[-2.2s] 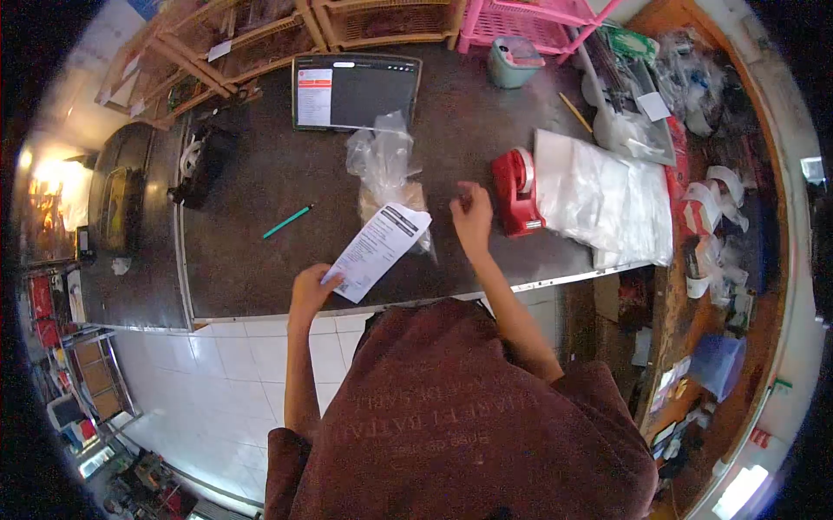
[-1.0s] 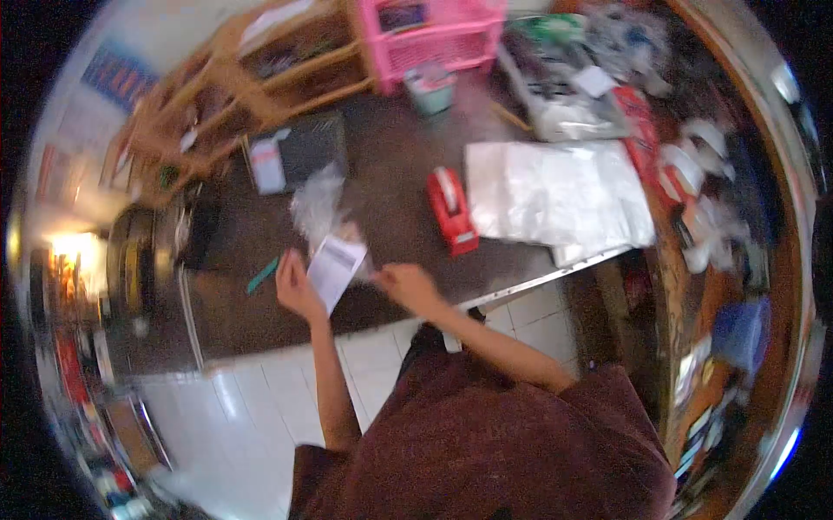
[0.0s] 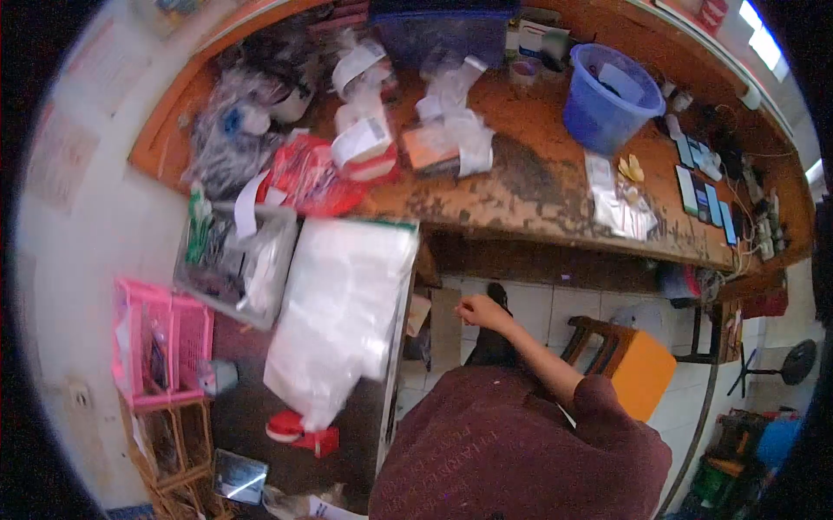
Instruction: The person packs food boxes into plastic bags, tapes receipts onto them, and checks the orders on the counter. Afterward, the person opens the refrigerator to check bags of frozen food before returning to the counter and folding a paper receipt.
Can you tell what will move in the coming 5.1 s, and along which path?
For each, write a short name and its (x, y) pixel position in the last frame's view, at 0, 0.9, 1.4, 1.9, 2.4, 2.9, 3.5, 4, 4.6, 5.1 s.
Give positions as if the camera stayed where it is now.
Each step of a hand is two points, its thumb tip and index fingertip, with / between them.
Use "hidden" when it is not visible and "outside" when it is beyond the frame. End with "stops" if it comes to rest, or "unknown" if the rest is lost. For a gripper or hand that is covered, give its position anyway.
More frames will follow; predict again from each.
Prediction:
clear bag of brown-wrapped food with receipt: (307, 504) (305, 263) (308, 142) (374, 105) (452, 73) (457, 87) (513, 121) hidden hidden hidden
bagged orange and black box with receipt: (445, 143) (444, 129) (557, 4) outside outside outside outside hidden hidden hidden
left hand: (285, 486)/(284, 489) (263, 276)/(262, 294) (285, 155)/(283, 172) unknown
right hand: (458, 309)/(463, 313) (452, 130)/(447, 114) outside unknown

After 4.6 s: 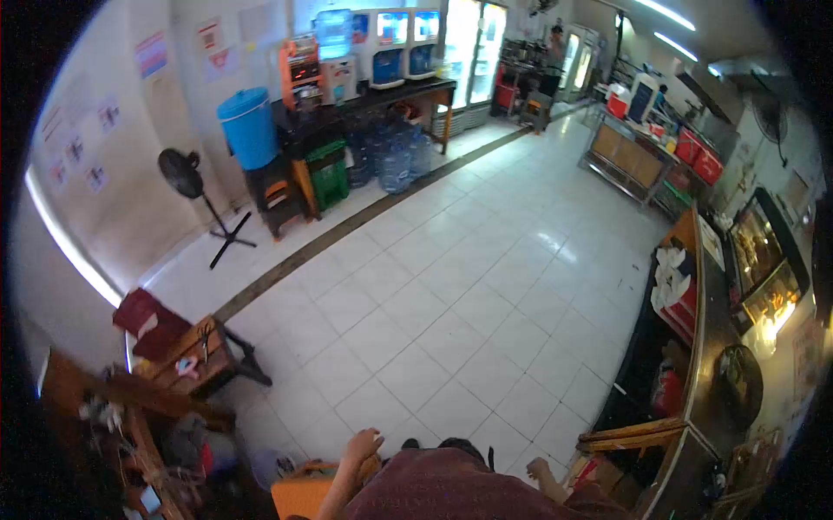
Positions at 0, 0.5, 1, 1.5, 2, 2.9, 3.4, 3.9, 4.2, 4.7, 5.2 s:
glass refrigerator door with paper sheet: (488, 55) (488, 55) (488, 55) (488, 55) (488, 55) (488, 55) (488, 47) (487, 47) (501, 48) (523, 61) (512, 50)
left hand: (382, 439)/(377, 434) (407, 323)/(400, 326) (406, 234)/(398, 237) (504, 54)/(515, 63) (501, 38)/(514, 40) (507, 54)/(507, 55) (501, 58)/(500, 59) (503, 64)/(502, 64) (496, 61)/(494, 62) stops
right hand: (524, 466)/(524, 473) (504, 354)/(507, 358) (503, 248)/(507, 253) (530, 210)/(531, 212) (519, 138)/(519, 140) (500, 68)/(501, 69) (476, 46)/(480, 44) (480, 45)/(481, 47) (504, 55)/(501, 57) (539, 62)/(539, 63) (497, 51)/(497, 50)

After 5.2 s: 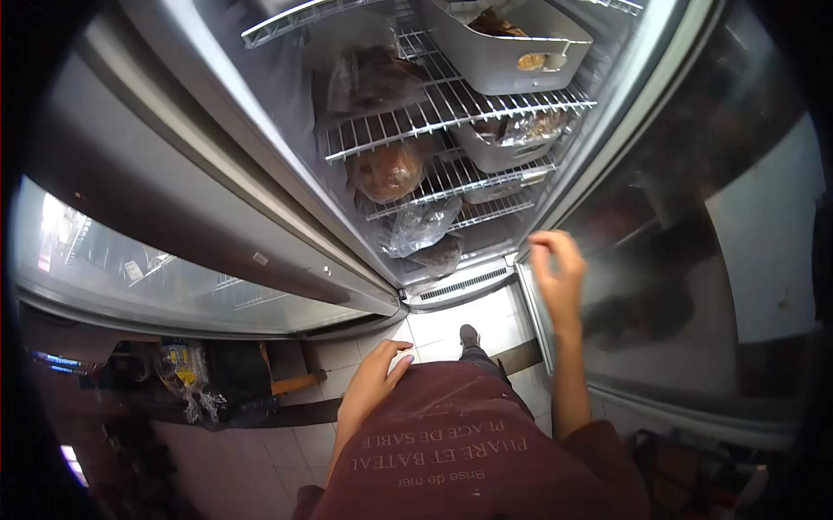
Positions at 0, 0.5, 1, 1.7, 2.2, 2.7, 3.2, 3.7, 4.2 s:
clear bag of orange frozen food: (389, 169) (385, 172) (425, 166) (469, 176) (473, 178) (421, 217) (423, 218) (418, 215) (415, 209)
left hand: (410, 359)/(408, 348) (410, 353)/(404, 347) (405, 355)/(400, 348) (428, 203)/(415, 193) (467, 200)/(420, 184) (392, 236)/(414, 228) (385, 243)/(401, 227) (374, 228)/(401, 218) (374, 227)/(399, 213)
right hand: (540, 246)/(538, 240) (391, 190)/(391, 160) (458, 161)/(457, 153) (519, 180)/(505, 181) (511, 198)/(492, 195) (472, 254)/(459, 228) (406, 244)/(400, 228) (397, 242)/(390, 225) (401, 241)/(391, 229)

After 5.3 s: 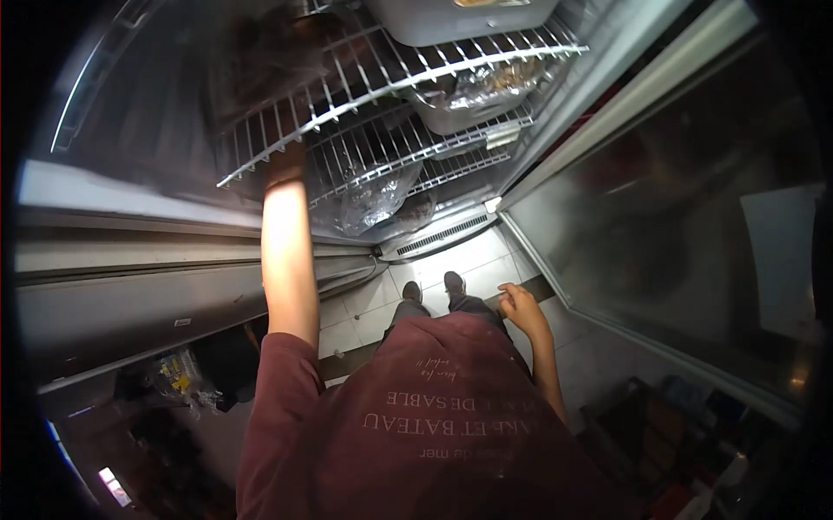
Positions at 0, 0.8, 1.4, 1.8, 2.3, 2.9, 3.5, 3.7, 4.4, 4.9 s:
glass refrigerator door with paper sheet: (677, 234) (677, 234) (677, 234) (677, 234) (677, 234) (677, 234) (677, 234) (677, 234) (746, 188) (705, 255)
left hand: (301, 110)/(295, 102) (411, 232)/(410, 210) (455, 168)/(444, 144) (449, 179)/(450, 170) (471, 158)/(440, 169) (460, 156)/(440, 155) (432, 324)/(432, 302) (396, 347)/(391, 339) (368, 373)/(366, 376) (370, 372)/(371, 369)
right hand: (502, 299)/(502, 291) (495, 315)/(498, 310) (411, 368)/(411, 368) (424, 368)/(421, 370) (427, 365)/(424, 368) (430, 362)/(426, 364) (559, 364)/(554, 359) (667, 385)/(664, 375) (703, 346)/(701, 331) (604, 382)/(596, 372)

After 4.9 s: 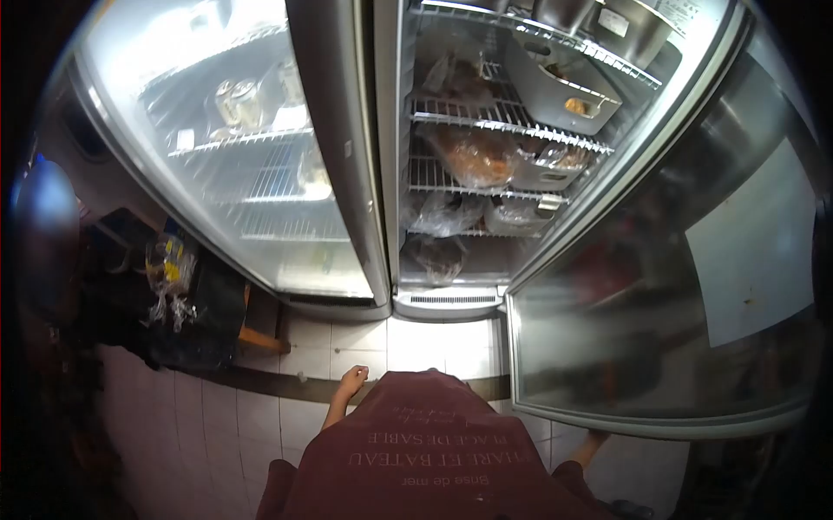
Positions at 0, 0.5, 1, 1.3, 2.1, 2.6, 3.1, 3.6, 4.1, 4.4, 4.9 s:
glass refrigerator door with paper sheet: (677, 292) (630, 270) (458, 234) (469, 190) hidden hidden hidden hidden hidden hidden hidden
left hand: (365, 368)/(363, 370) (315, 497)/(319, 499) outside outside outside outside outside unknown
right hand: (580, 441)/(572, 436) (546, 407)/(539, 398) (406, 377)/(412, 368) (356, 368)/(361, 366) (236, 441)/(242, 438) (169, 466)/(171, 463) (144, 485)/(146, 483) (143, 511)/(145, 510) unknown

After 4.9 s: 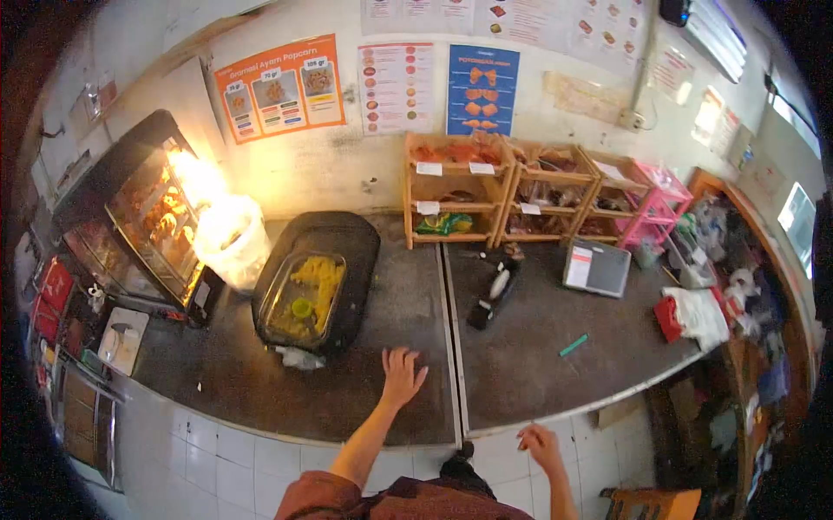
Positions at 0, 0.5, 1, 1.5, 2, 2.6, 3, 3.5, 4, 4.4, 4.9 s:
small white paper label: (428, 168) (428, 168) (427, 167) (423, 167) (418, 167) (424, 143) (438, 163) (479, 267) (486, 384) (514, 398) (526, 377)
left hand: (426, 369)/(417, 357) (424, 365)/(409, 354) (423, 363)/(410, 353) (422, 362)/(411, 354) (420, 361)/(409, 353) (417, 360)/(409, 353) (416, 360)/(408, 354) (447, 364)/(441, 350) (486, 393)/(466, 364) (519, 408)/(497, 377) (530, 390)/(515, 363)
right hand: (525, 434)/(521, 438) (463, 193)/(450, 202) (441, 163)/(435, 169) (425, 153)/(425, 160) (428, 156)/(429, 159) (432, 140)/(432, 147) (465, 175)/(452, 171) (507, 291)/(486, 277) (495, 400)/(489, 386) (523, 409)/(522, 402) (532, 396)/(535, 383)

